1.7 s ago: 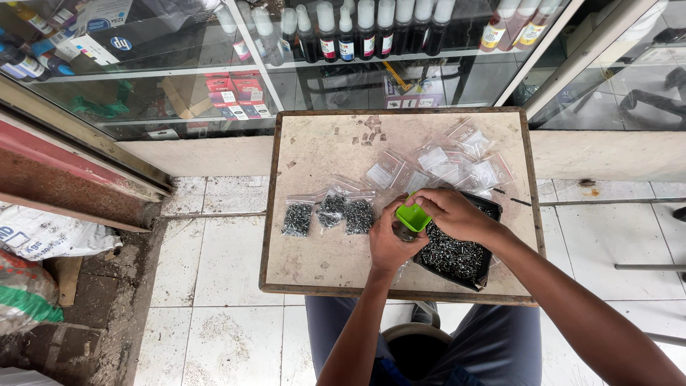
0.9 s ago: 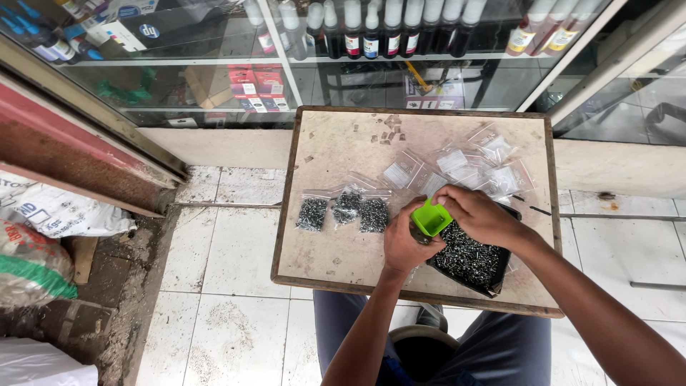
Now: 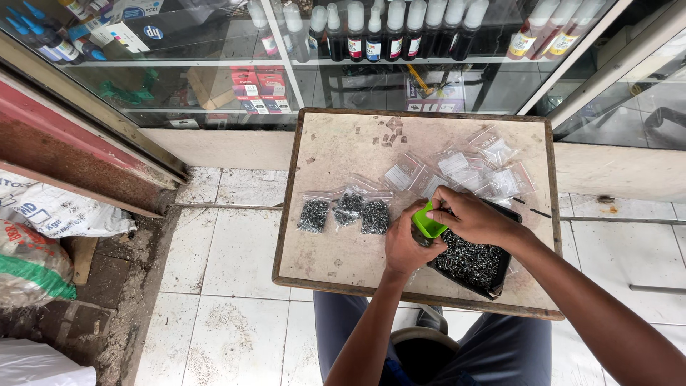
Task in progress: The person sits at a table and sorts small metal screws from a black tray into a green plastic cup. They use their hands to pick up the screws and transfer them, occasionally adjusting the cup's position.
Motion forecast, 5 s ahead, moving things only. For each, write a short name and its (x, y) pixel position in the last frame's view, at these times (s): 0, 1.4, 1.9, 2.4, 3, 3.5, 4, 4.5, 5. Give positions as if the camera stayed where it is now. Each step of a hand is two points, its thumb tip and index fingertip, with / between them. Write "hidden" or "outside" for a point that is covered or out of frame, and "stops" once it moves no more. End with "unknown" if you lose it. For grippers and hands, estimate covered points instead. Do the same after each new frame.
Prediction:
right hand: (430, 211)/(434, 210) (447, 194)/(434, 207) (445, 209)/(436, 202) (425, 217)/(434, 209) (436, 207)/(433, 214) (435, 210)/(431, 213) (445, 206)/(437, 200) (438, 211)/(435, 216) (450, 206)/(440, 198)

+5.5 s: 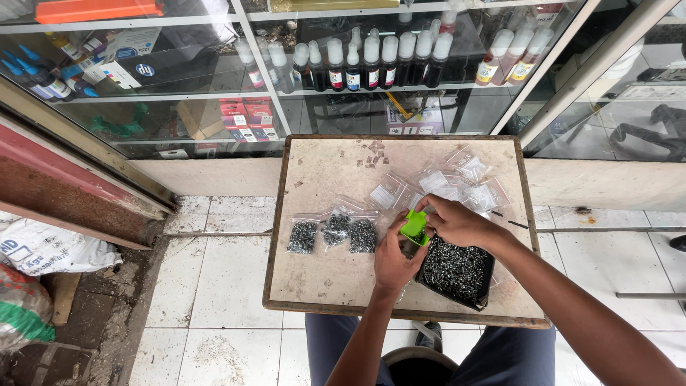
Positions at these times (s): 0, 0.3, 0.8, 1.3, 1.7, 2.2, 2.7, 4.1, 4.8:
right hand: (431, 217)/(418, 212) (428, 218)/(416, 213) (423, 219)/(415, 215) (419, 222)/(413, 215) (417, 223)/(411, 216) (419, 221)/(413, 216) (420, 224)/(418, 221) (426, 214)/(413, 190) (434, 221)/(417, 209)

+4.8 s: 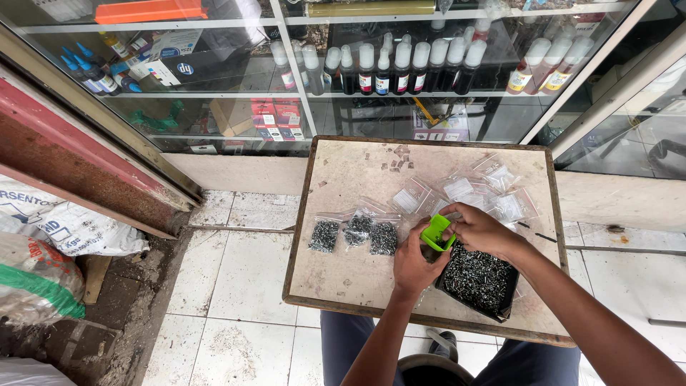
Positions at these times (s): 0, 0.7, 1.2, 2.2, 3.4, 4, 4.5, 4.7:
right hand: (456, 228)/(439, 215) (448, 217)/(439, 214) (440, 230)/(436, 221) (455, 226)/(445, 216) (461, 231)/(443, 214) stops

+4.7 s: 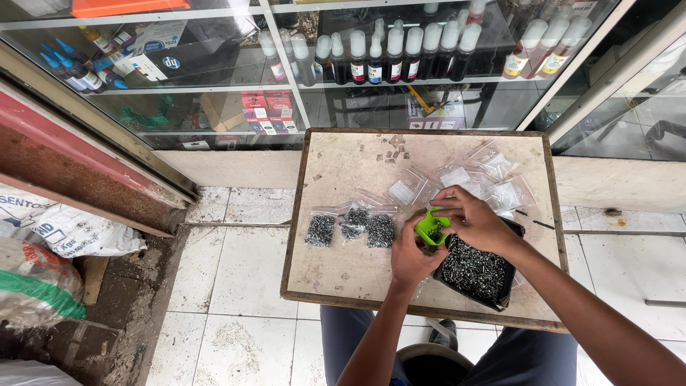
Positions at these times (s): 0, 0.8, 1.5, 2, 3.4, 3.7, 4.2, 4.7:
right hand: (456, 220)/(435, 200) (489, 273)/(471, 271) (481, 240)/(475, 231) (456, 221)/(449, 213) (477, 285)/(468, 271) (454, 279)/(446, 272) (493, 290)/(481, 277) (479, 277)/(474, 277)

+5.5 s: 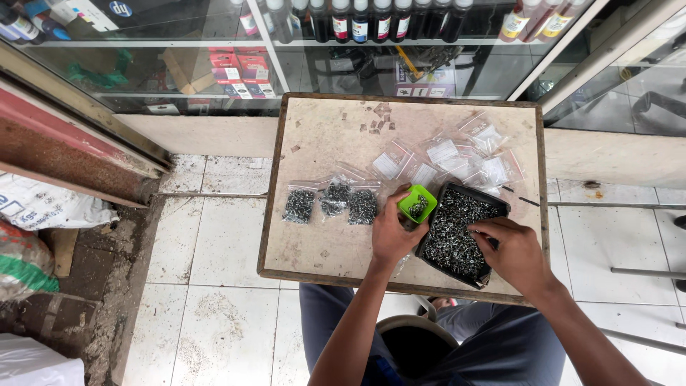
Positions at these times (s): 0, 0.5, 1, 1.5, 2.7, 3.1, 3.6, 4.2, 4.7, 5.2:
right hand: (477, 233)/(468, 226) (434, 202)/(424, 197) (430, 202)/(420, 201) (436, 200)/(428, 195) (434, 196)/(431, 186) (432, 196)/(427, 187) (430, 198)/(428, 192) (423, 206)/(426, 191) (417, 201)/(432, 184) (457, 259)/(455, 249)

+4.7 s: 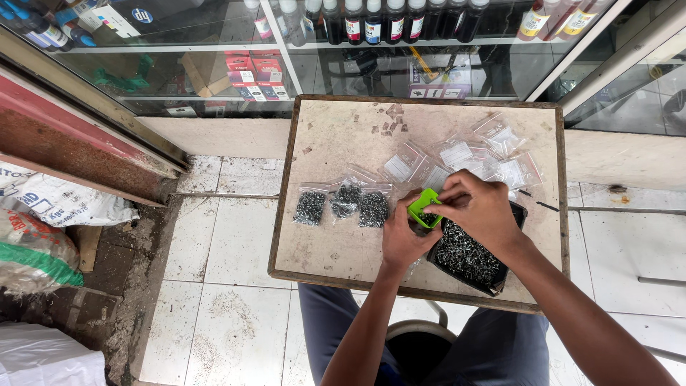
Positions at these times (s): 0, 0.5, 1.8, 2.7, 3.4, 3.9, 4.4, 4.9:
right hand: (427, 207)/(443, 190) (469, 266)/(467, 256) (442, 214)/(440, 206) (440, 208)/(436, 198) (438, 209)/(433, 203) (438, 210)/(430, 204) (467, 264)/(463, 256) (480, 245)/(473, 240)

